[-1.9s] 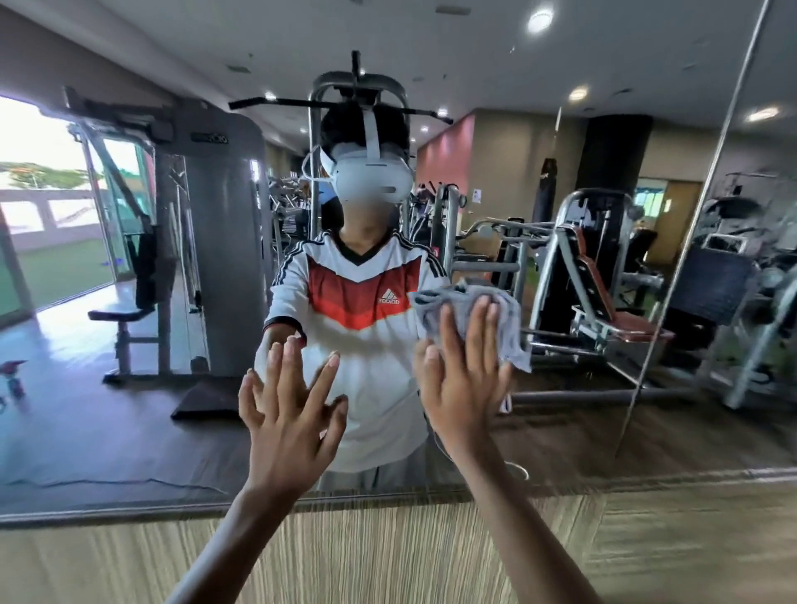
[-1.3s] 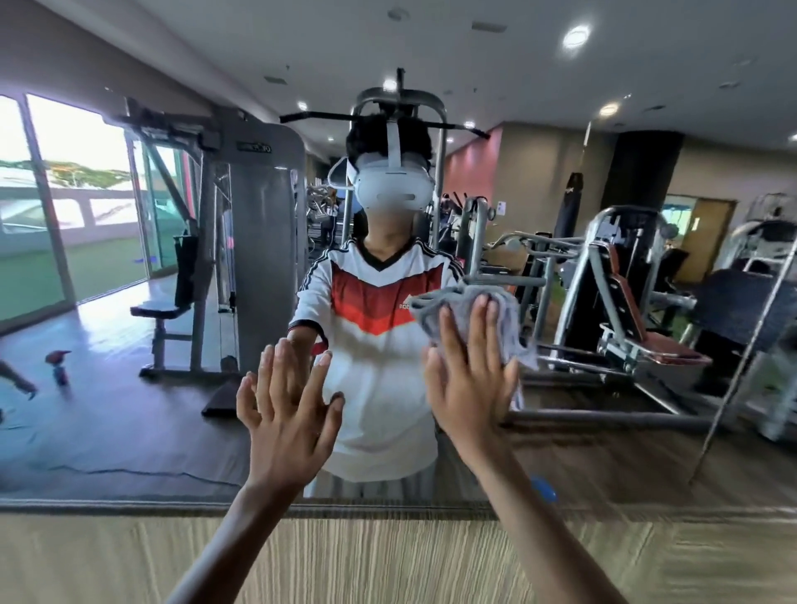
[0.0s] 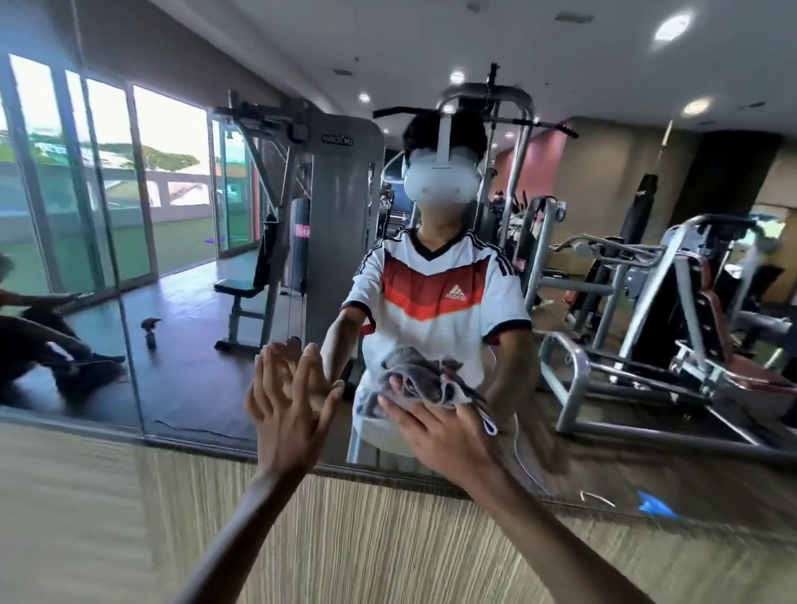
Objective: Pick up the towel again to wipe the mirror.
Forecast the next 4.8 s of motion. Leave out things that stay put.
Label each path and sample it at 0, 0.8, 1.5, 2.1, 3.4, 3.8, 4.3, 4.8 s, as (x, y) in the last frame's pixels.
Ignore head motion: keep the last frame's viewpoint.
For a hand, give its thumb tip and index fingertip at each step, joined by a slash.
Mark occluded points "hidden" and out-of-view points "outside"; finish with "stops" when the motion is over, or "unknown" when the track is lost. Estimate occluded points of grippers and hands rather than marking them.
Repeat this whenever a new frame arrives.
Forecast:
gray cloth towel: (421, 392) (390, 309) (251, 302) (179, 328) (231, 401) (170, 398) (172, 390) (231, 388)
left hand: (335, 391)/(308, 348) (275, 384)/(236, 347) (212, 402)/(159, 373) (198, 414)/(143, 383) (151, 510)/(136, 449) (140, 498)/(126, 437) (146, 496)/(119, 436) (190, 497)/(153, 451)
right hand: (410, 415)/(386, 387) (370, 327)/(359, 290) (232, 342)/(205, 317) (174, 369)/(147, 348) (259, 423)/(223, 408) (164, 432)/(114, 402) (155, 426)/(124, 396) (227, 436)/(203, 409)

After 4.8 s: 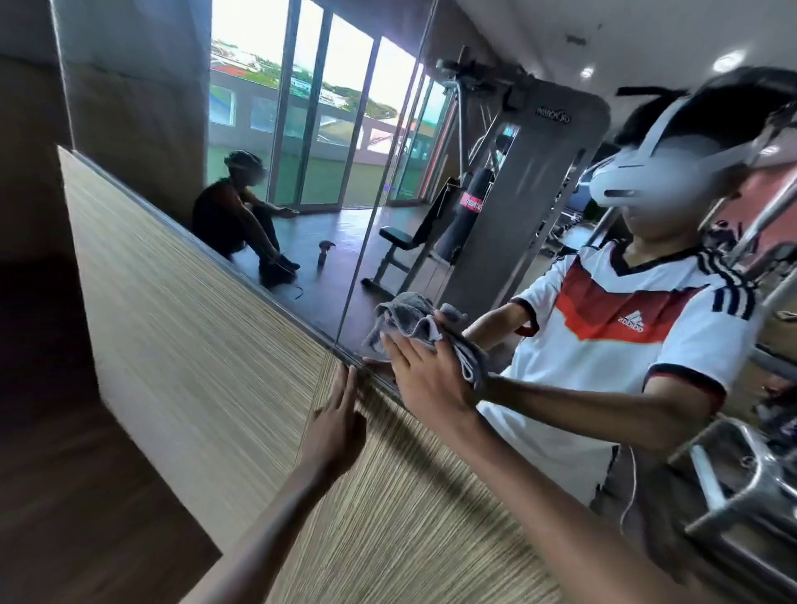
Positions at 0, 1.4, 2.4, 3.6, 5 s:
gray cloth towel: (421, 339) (484, 436) (510, 455) (610, 521) outside
left hand: (355, 415)/(343, 363) (372, 451)/(386, 394) (387, 405)/(353, 373) (549, 498)/(476, 480) outside
right hand: (405, 381)/(391, 346) (504, 507)/(464, 456) (514, 546)/(486, 483) (632, 591)/(595, 548) outside

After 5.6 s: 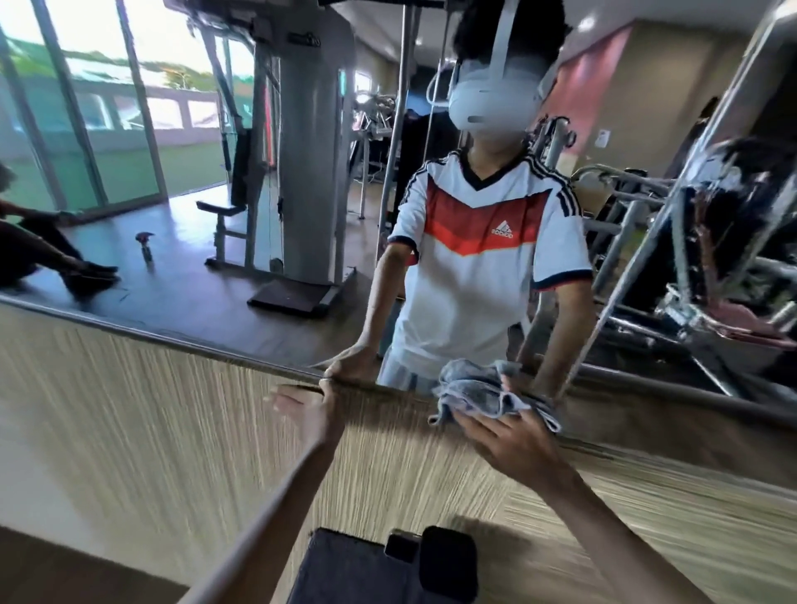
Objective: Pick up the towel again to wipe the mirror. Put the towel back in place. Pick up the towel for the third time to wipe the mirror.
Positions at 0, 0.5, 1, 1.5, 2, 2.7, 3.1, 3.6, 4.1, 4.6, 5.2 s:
gray cloth towel: (488, 399) (444, 381) (533, 412) (491, 407) (483, 497) outside outside hidden outside hidden hidden
left hand: (319, 379)/(277, 392) (376, 392)/(318, 393) (369, 393)/(316, 392) (401, 428)/(382, 404) (409, 504)/(418, 488) outside outside outside outside outside unknown
right hand: (471, 429)/(457, 403) (432, 405)/(412, 378) (519, 430)/(496, 401) (469, 427)/(451, 412) (477, 514)/(482, 491) outside outside unknown

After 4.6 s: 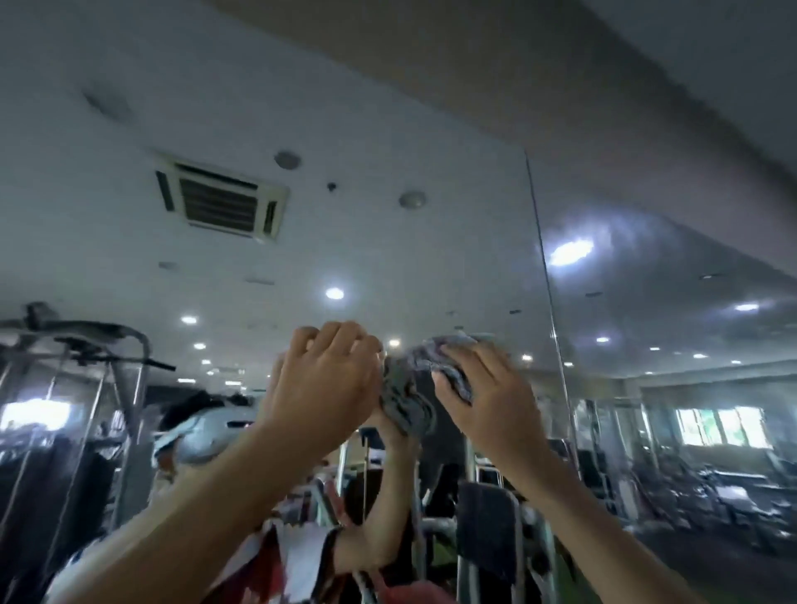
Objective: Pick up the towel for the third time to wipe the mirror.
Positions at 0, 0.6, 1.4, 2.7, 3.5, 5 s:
gray cloth towel: (446, 364) (465, 274) (479, 267) (433, 243) (445, 298) (449, 274)
left hand: (365, 359)/(362, 357) (408, 281)/(393, 258) (399, 294)/(381, 256) (375, 272)/(367, 228) (372, 282)/(356, 246) (376, 316)/(362, 266)
right hand: (443, 366)/(448, 345) (441, 272)/(446, 256) (462, 259)/(472, 235) (411, 238)/(417, 212) (431, 305)/(429, 271) (430, 269)/(438, 241)

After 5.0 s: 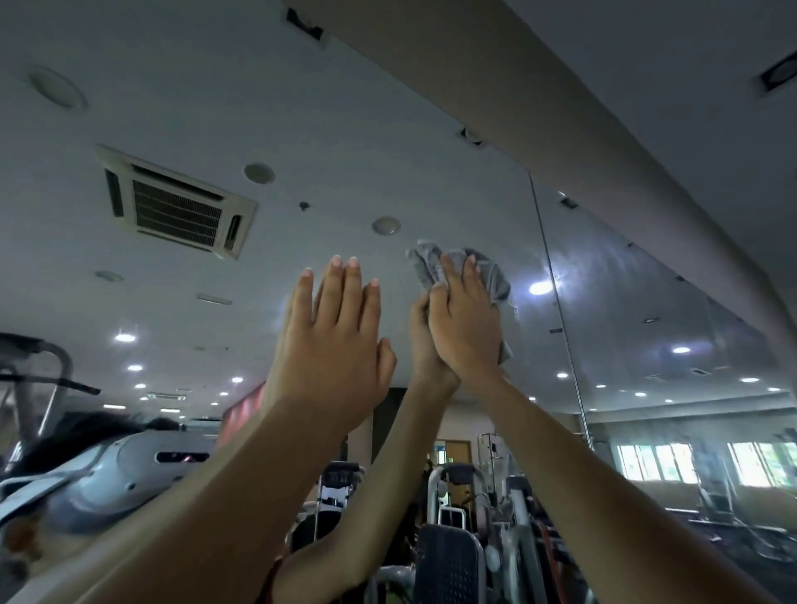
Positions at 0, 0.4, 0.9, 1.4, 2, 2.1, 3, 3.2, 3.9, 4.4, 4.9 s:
gray cloth towel: (466, 286) (501, 335) (512, 384) (520, 457) (517, 465) (496, 425) outside (501, 553) outside outside outside
left hand: (390, 328)/(370, 265) (388, 355)/(371, 290) (382, 398)/(363, 329) (378, 439)/(355, 365) (370, 519)/(345, 430) (367, 520)/(347, 431) outside/(322, 534) outside/(319, 536) outside/(299, 601) outside outside
right hand: (445, 278)/(452, 248) (464, 343)/(479, 306) (493, 395)/(494, 357) (506, 473)/(504, 427) (496, 478)/(503, 431) (468, 438)/(480, 395) outside/(522, 565) (472, 572)/(484, 511) outside outside outside

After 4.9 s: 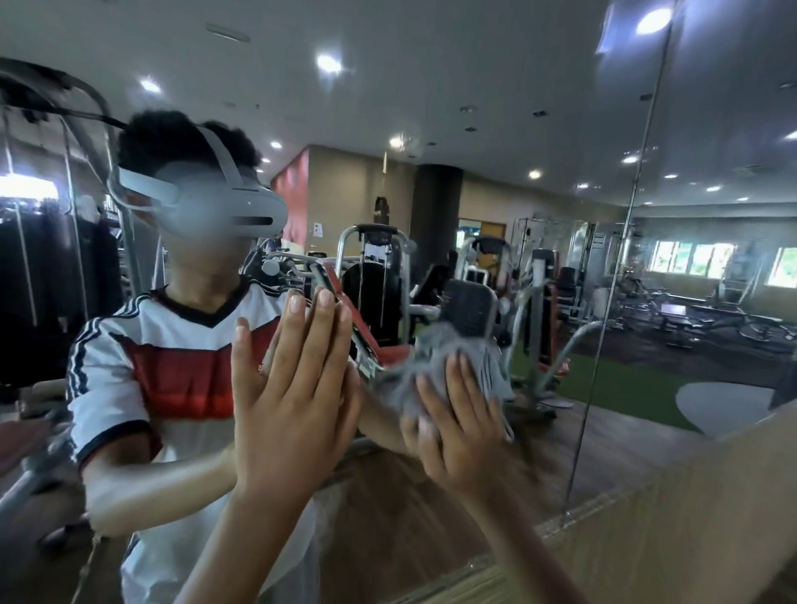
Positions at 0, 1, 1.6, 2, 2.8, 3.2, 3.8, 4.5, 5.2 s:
gray cloth towel: (448, 379) (454, 392) (446, 461) (469, 411) (520, 435) (477, 481) (515, 435) (481, 329) (482, 358)
left hand: (342, 362)/(330, 306) (350, 417)/(336, 361) (349, 420)/(339, 367) (351, 430)/(341, 378) (360, 463)/(352, 412) (360, 470)/(354, 415) (357, 460)/(353, 408) (343, 403)/(335, 349) (352, 312)/(331, 259)
right hand: (424, 407)/(424, 362) (427, 419)/(444, 375) (432, 482)/(430, 440) (440, 432)/(457, 392) (500, 442)/(522, 417) (460, 493)/(466, 452) (489, 442)/(514, 409) (454, 338)/(475, 299) (459, 377)/(468, 332)

